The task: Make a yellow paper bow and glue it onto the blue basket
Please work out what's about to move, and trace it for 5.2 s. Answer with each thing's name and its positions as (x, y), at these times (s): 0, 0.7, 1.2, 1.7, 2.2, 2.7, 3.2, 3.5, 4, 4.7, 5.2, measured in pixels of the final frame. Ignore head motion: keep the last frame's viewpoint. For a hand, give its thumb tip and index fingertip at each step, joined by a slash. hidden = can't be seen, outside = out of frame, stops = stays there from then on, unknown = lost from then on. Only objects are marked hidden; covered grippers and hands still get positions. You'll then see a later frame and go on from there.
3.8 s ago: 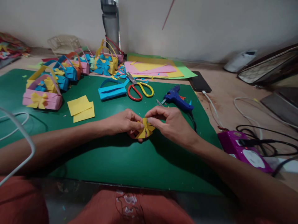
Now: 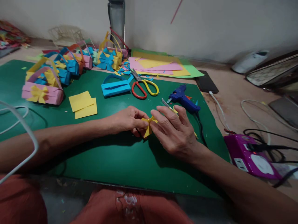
yellow paper bow: (149, 126) (148, 125) (150, 123) (151, 127) (157, 126) (158, 121) (156, 119) (156, 119) (152, 118) (145, 109) (145, 108)
left hand: (152, 126)/(151, 127) (151, 123)/(149, 128) (152, 123)/(146, 126) (157, 127)/(146, 135) (163, 123)/(156, 126) (162, 118)/(155, 122) (162, 116)/(154, 118) (161, 116)/(152, 117) (155, 113)/(146, 115) (149, 104)/(141, 107) (149, 104)/(142, 107)
right hand: (153, 126)/(150, 123) (154, 126)/(149, 123) (162, 118)/(155, 119) (152, 123)/(150, 110) (160, 118)/(160, 106) (166, 113)/(164, 101) (159, 118)/(160, 103) (163, 112)/(162, 102) (175, 103)/(156, 113) (166, 111)/(167, 120) (271, 84)/(234, 116)

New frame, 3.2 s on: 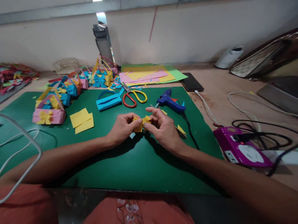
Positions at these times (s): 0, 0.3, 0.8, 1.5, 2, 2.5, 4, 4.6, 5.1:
yellow paper bow: (142, 124) (141, 123) (138, 123) (132, 116) (132, 116) (134, 117) (139, 126) (145, 122) (145, 122)
left hand: (145, 120)/(140, 123) (145, 120)/(139, 123) (140, 118)/(133, 122) (134, 112)/(129, 115) (135, 112)/(129, 115) (136, 113)/(131, 116) (141, 122)/(138, 126) (143, 117)/(140, 124) (145, 119)/(144, 126)
right hand: (144, 123)/(144, 110) (145, 117)/(146, 108) (151, 108)/(142, 119) (148, 115)/(151, 123) (196, 88)/(186, 112) unknown

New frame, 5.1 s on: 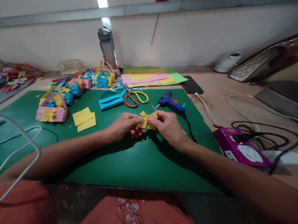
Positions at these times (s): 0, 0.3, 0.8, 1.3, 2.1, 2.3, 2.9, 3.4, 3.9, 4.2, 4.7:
left hand: (148, 119)/(146, 126) (149, 123)/(146, 127) (145, 128)/(145, 127) (148, 125)/(144, 127) (142, 120)/(142, 128) (142, 118)/(143, 125) (146, 125)/(142, 127) (142, 121)/(144, 126) (144, 121)/(143, 126) (144, 124)/(144, 128) (141, 120)/(141, 124)

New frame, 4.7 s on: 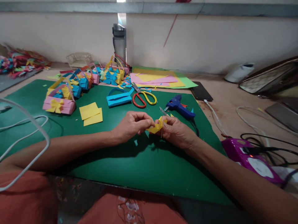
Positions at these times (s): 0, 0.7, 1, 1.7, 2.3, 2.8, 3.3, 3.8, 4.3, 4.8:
blue paper basket: (119, 100) (119, 100) (119, 100) (119, 100) (119, 100) (119, 100) (119, 95) (149, 115) (156, 123) (152, 129)
left hand: (153, 122)/(152, 126) (140, 104)/(134, 113) (142, 104)/(140, 114) (153, 124)/(151, 127) (123, 93)/(118, 94) (110, 89)/(106, 94) (109, 81)/(110, 85) (135, 98)/(134, 103) (142, 100)/(137, 108) (147, 111)/(157, 127)
right hand: (162, 124)/(161, 125) (164, 121)/(163, 123) (161, 118)/(161, 120) (157, 117)/(160, 124) (157, 116)/(161, 125) (155, 117)/(160, 125) (156, 117)/(159, 124) (170, 105)/(160, 109) (165, 113)/(161, 109) (163, 114)/(157, 112)

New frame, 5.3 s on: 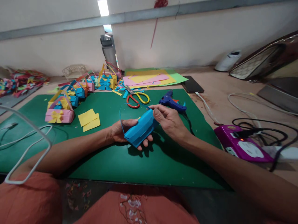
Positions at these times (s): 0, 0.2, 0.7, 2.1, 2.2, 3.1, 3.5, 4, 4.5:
blue paper basket: (141, 129) (140, 128) (128, 124) (118, 118) (118, 118) (120, 119) stops
blue hot glue gun: (171, 102) (171, 102) (169, 100) (161, 136) (161, 136) (153, 134) (153, 134) (152, 133) (151, 135)
left hand: (138, 120)/(153, 129) (135, 121)/(151, 126) (128, 112)/(142, 125) (123, 107)/(135, 121) (123, 107)/(134, 121) (125, 108)/(137, 121) (127, 109)/(138, 121) (126, 109)/(137, 121) (127, 109)/(140, 120)
right hand: (151, 108)/(147, 111) (163, 96)/(158, 99) (171, 106)/(171, 103) (149, 145)/(151, 142) unknown

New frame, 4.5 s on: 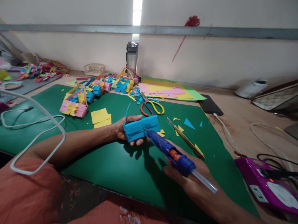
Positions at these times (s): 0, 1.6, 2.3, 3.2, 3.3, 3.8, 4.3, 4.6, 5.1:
yellow paper bow: (161, 133) (161, 133) (161, 133) (152, 140) (146, 141) stops
blue paper basket: (142, 128) (141, 131) (140, 126) (141, 126) (141, 128) (142, 132) (143, 133) stops
blue hot glue gun: (171, 152) (199, 107) (192, 118) stops
left hand: (145, 117)/(156, 132) (143, 117)/(154, 135) (142, 114)/(153, 127) (143, 114)/(153, 128) (143, 116)/(153, 129) (145, 120)/(153, 135) (147, 121)/(152, 138) (149, 122)/(155, 139) (147, 122)/(154, 141)
right hand: (162, 162)/(159, 139) (196, 112)/(197, 101) (162, 132)/(165, 136) (159, 136)/(163, 143) (154, 136)/(158, 145) (157, 135)/(162, 145) (156, 134)/(158, 143) stops

